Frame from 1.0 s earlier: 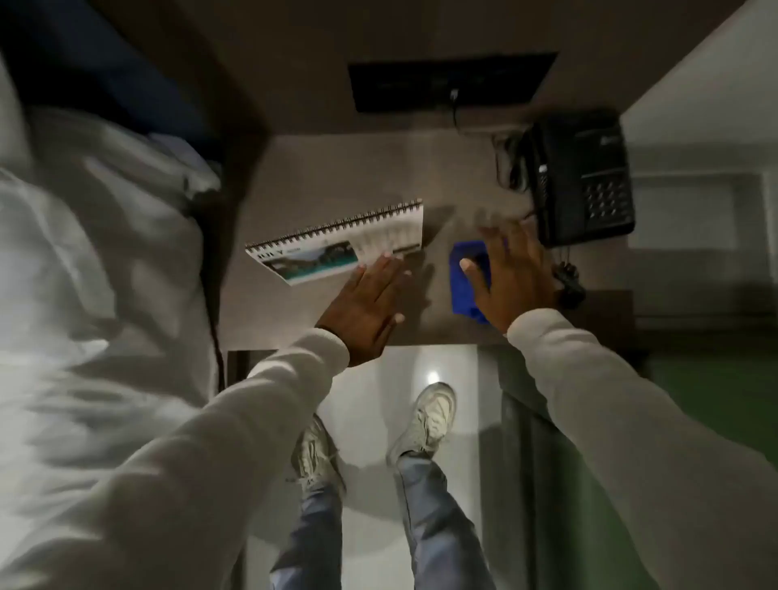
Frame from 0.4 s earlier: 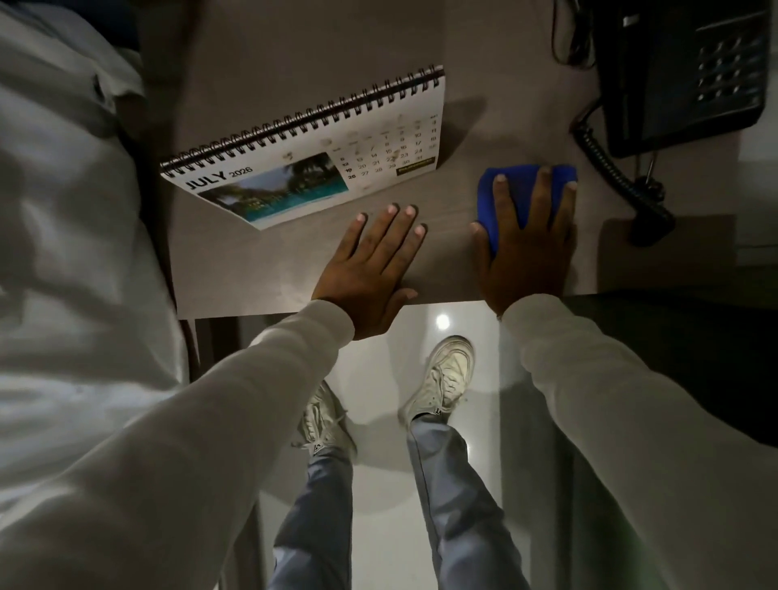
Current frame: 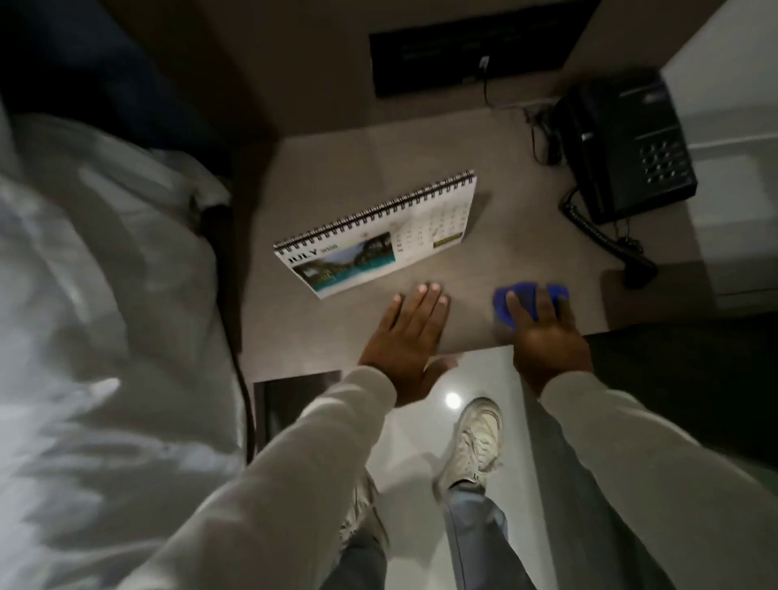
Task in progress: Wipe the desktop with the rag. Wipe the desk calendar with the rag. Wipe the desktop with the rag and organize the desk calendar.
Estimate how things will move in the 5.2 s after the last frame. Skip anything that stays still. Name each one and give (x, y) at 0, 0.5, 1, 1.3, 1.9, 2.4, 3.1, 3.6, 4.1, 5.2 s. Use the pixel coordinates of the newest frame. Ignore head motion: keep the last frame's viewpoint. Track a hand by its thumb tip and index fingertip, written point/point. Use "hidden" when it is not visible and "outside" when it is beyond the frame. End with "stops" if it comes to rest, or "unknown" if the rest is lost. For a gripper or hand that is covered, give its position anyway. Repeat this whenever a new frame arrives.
blue rag: (530, 305) (453, 288) (421, 241) (407, 248) (376, 263) (341, 282) (398, 267) (435, 245) (385, 320) (529, 251)
spiral-bound desk calendar: (382, 240) (388, 238) (378, 238) (381, 236) (385, 231) (387, 233) (395, 233) (395, 234) (401, 244) (386, 234)
left hand: (452, 358)/(440, 302) (357, 276)/(358, 194) (354, 267)/(384, 194) (354, 269)/(383, 194) (353, 275)/(384, 196) (354, 274)/(383, 196) (403, 263)/(435, 184) (406, 264)/(436, 186) (401, 253)/(429, 179) (320, 224)/(265, 201)
right hand: (523, 337)/(513, 294) (444, 282)/(468, 252) (417, 238)/(451, 214) (400, 249)/(432, 224) (362, 268)/(392, 241) (316, 290)/(328, 260) (368, 272)/(399, 246) (422, 243)/(443, 228) (386, 312)/(385, 277) (481, 234)/(511, 203)

